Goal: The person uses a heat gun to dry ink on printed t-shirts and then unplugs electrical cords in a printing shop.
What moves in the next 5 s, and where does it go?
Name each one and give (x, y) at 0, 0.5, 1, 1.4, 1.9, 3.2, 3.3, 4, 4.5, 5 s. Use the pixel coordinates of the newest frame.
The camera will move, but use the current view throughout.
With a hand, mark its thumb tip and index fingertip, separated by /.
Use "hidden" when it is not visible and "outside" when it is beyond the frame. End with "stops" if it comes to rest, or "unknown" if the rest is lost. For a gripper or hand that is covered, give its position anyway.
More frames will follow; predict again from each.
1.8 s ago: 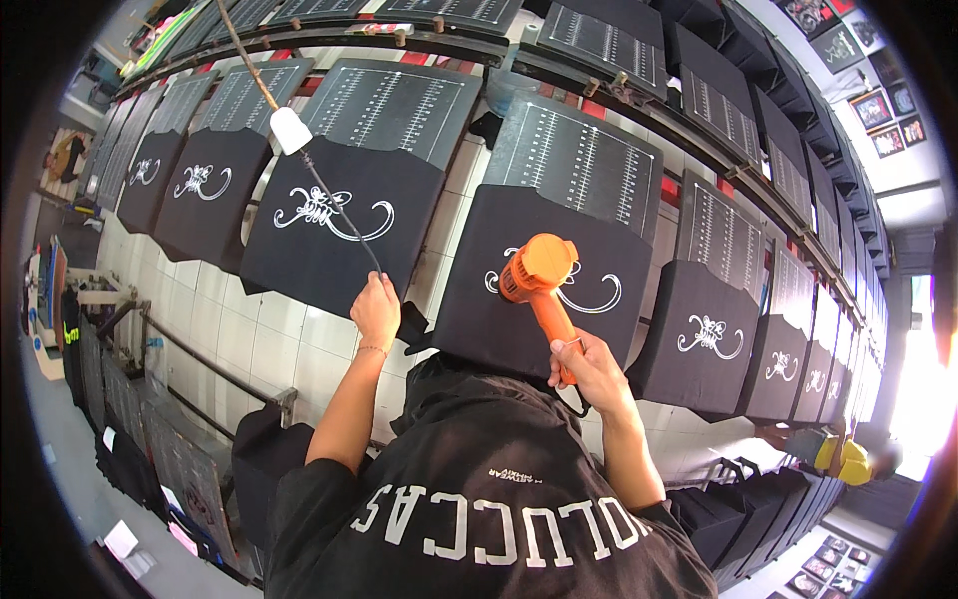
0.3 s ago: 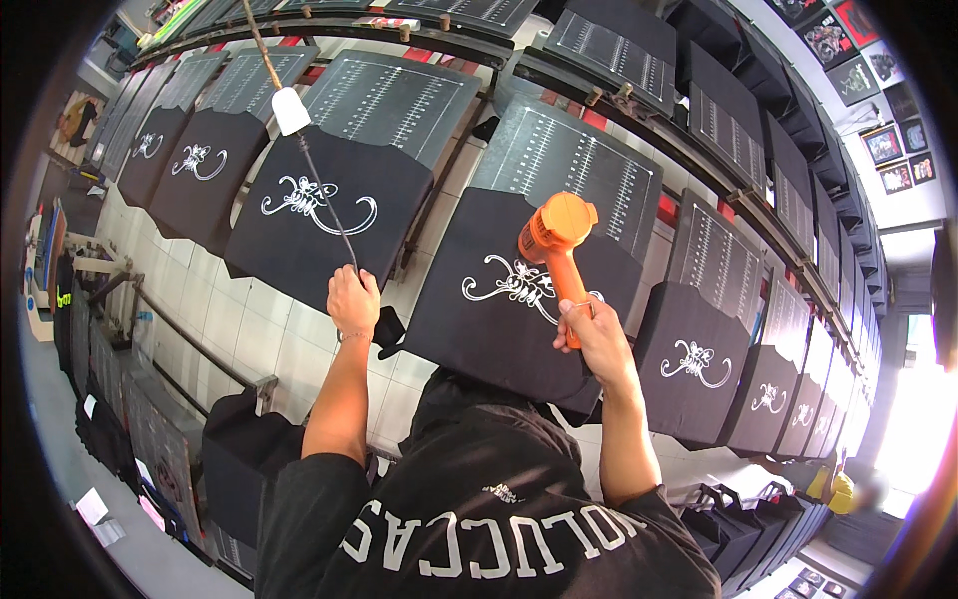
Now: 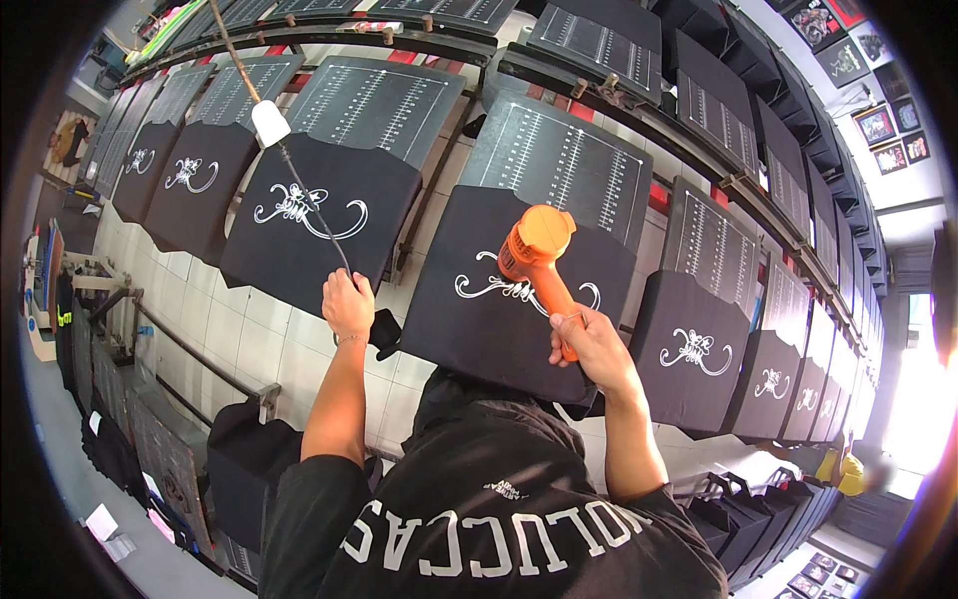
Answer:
orange heat gun: (539, 255) (556, 241) (566, 256) (556, 284) (583, 264) (580, 268) (577, 263) (576, 298) (595, 311) (621, 320)
black power cord with white plug: (310, 202) (310, 197) (311, 199) (311, 198) (310, 198) (311, 200) (311, 200) (313, 203) (315, 212) (398, 273)
left hand: (356, 275)/(349, 281) (355, 274)/(347, 281) (355, 274)/(346, 282) (355, 274)/(347, 281) (355, 274)/(345, 279) (355, 275)/(348, 282) (355, 274)/(346, 281) (354, 273)/(344, 279) (356, 283)/(353, 291) (476, 379)/(475, 386)
right hand: (553, 315)/(549, 326) (559, 306)/(557, 317) (570, 318)/(566, 328) (570, 345)/(566, 352) (582, 326)/(577, 332) (584, 330)/(577, 339) (578, 326)/(572, 335) (582, 364)/(578, 366) (598, 375)/(592, 377) (615, 379)/(605, 384)

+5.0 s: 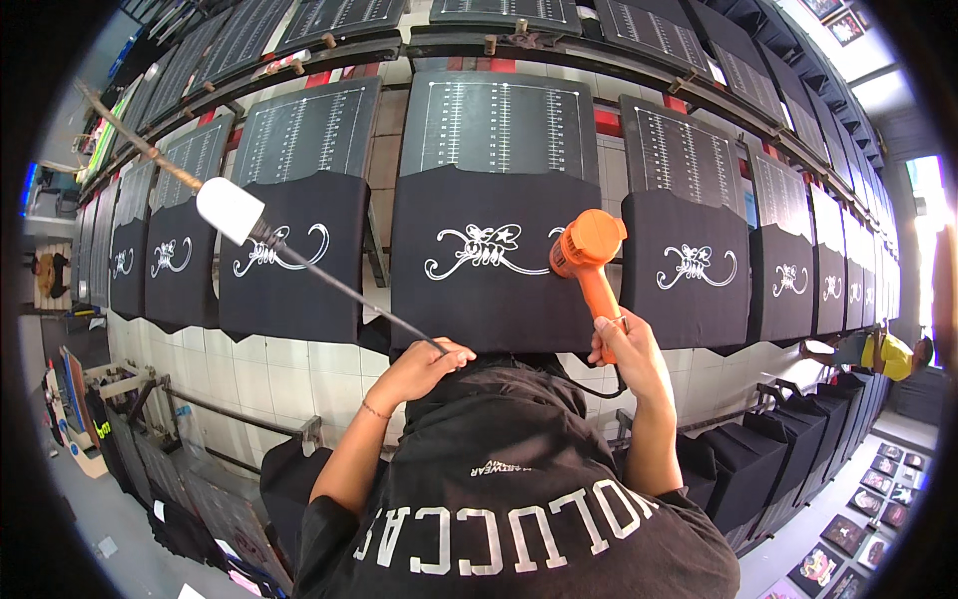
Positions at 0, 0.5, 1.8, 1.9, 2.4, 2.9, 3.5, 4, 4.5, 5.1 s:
orange heat gun: (588, 255) (609, 239) (589, 212) (596, 211) (601, 253) (623, 282) (517, 190) (493, 167) (685, 256) (728, 239)
black power cord with white plug: (332, 280) (331, 239) (326, 242) (326, 242) (326, 242) (326, 242) (326, 242) (327, 248) (544, 274) (690, 284)
left hand: (465, 355)/(470, 362) (451, 313)/(457, 313) (472, 224)/(462, 188) (481, 228)/(473, 191) (477, 287)/(477, 247) (456, 243)/(444, 207) (450, 295)/(440, 256) (436, 323)/(444, 333) (592, 351)/(596, 360) (671, 351)/(668, 353)
right hand: (599, 317)/(593, 325) (610, 299)/(602, 310) (589, 269)/(582, 280) (594, 267)/(587, 278) (597, 314)/(587, 321) (625, 340)/(616, 345) (529, 250)/(521, 261) (499, 226)/(494, 235) (683, 311)/(674, 312) (735, 288)/(723, 290)

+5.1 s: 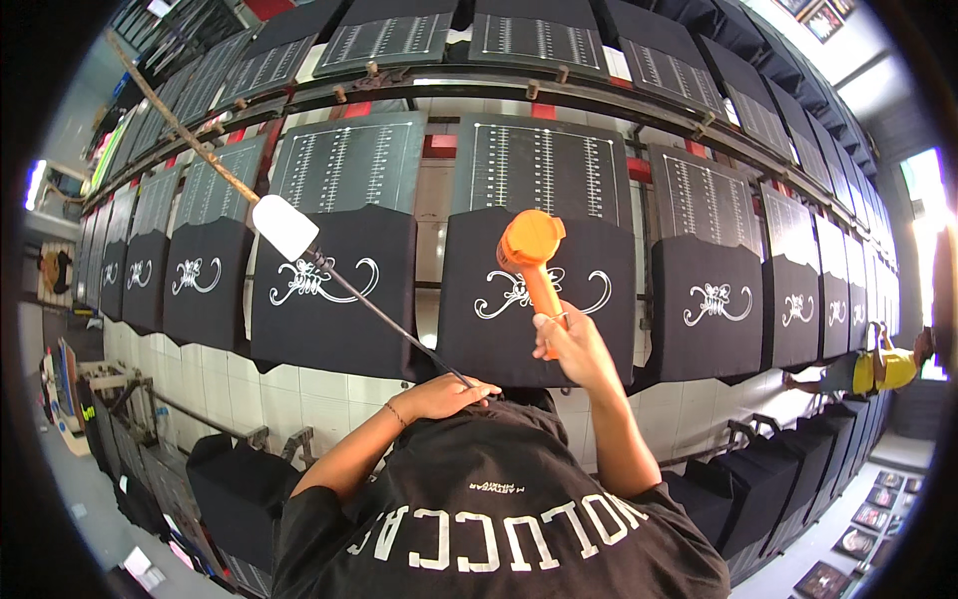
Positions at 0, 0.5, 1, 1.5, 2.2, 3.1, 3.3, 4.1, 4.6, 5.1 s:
orange heat gun: (531, 255) (505, 279) (499, 280) (497, 296) (542, 265) (531, 263) (535, 278) (539, 245) (558, 254) (562, 273)
black power cord with white plug: (374, 310) (369, 288) (357, 300) (310, 272) (300, 264) stops
left hand: (486, 389)/(497, 391) (467, 368)/(478, 365) (459, 367)/(467, 368) (387, 340)/(398, 353) (357, 324)/(355, 334) stops
right hand: (537, 315)/(536, 319) (529, 334)/(527, 342) (523, 333)/(523, 340) (528, 349)/(531, 357) (569, 319)/(566, 324) (560, 317)/(559, 323) (569, 328)/(566, 332) (567, 296)/(564, 304) (587, 303)/(584, 312) (586, 329)/(583, 333)

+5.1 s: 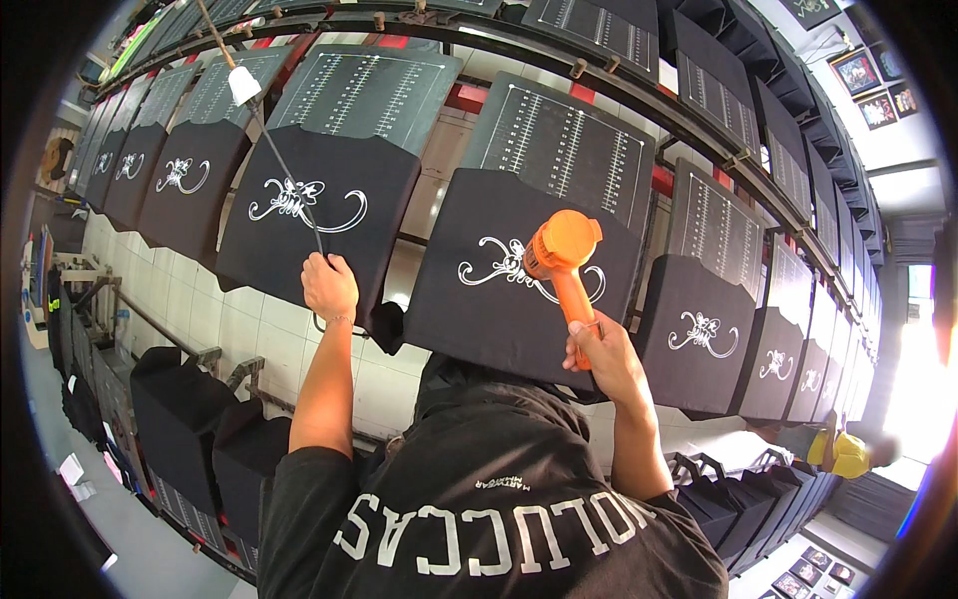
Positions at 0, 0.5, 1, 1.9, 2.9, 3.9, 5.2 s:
orange heat gun: (563, 256) (582, 261) (588, 239) (592, 248) (588, 288) (642, 301) (643, 267)
black power cord with white plug: (290, 180) (290, 178) (291, 176) (294, 177) (294, 181) (424, 272) (390, 178)
left hand: (331, 256)/(324, 265) (330, 257)/(324, 267) (329, 257)/(323, 267) (330, 256)/(323, 265) (329, 255)/(323, 266) (467, 365)/(467, 370) (495, 277)/(492, 236)
right hand: (574, 322)/(567, 326) (594, 324)/(586, 329) (600, 298)/(588, 309) (595, 307)/(584, 318) (599, 351)/(591, 352) (640, 359)/(628, 362) (637, 321)/(623, 330)

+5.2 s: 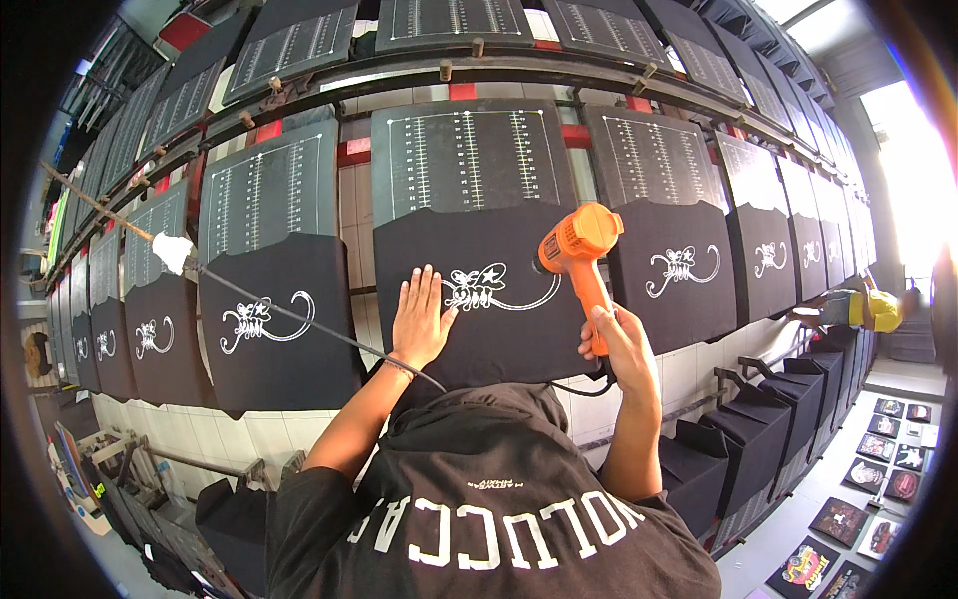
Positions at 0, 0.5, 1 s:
orange heat gun: (581, 249) (578, 246) (582, 294)
left hand: (454, 309)/(435, 273) (480, 320)/(469, 280) (441, 317)/(420, 280)
right hand: (595, 306)/(586, 317) (589, 301)/(580, 312) (595, 354)/(585, 362)

